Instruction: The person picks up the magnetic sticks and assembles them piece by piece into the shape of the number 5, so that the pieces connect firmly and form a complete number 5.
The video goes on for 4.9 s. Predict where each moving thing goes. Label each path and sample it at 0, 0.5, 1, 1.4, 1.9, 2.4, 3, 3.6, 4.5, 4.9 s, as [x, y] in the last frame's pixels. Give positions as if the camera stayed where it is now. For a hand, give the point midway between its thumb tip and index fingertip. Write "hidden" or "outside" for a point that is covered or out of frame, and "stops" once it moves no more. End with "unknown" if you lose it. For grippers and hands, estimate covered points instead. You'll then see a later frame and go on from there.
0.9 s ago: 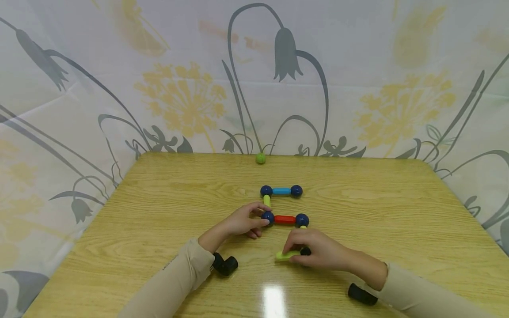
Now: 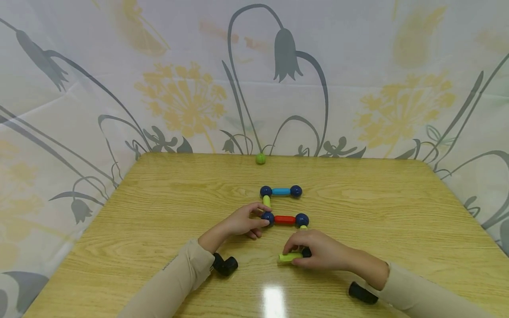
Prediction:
green magnetic ball: [261, 160] [261, 160] [261, 160] [261, 160] [261, 160] [261, 160] [261, 160] [261, 161] [251, 186] [250, 202]
left hand: [272, 216] [274, 213] [274, 210] [270, 205] [263, 185] [259, 169] [260, 160] [264, 161] [256, 186] [256, 202]
right hand: [289, 257] [293, 252] [304, 252] stops

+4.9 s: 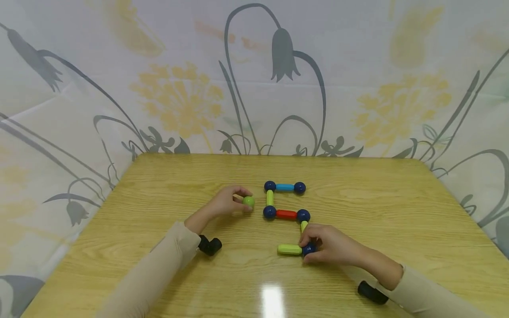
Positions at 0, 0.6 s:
green magnetic ball: [249, 202] [260, 233]
left hand: [254, 202] [264, 231]

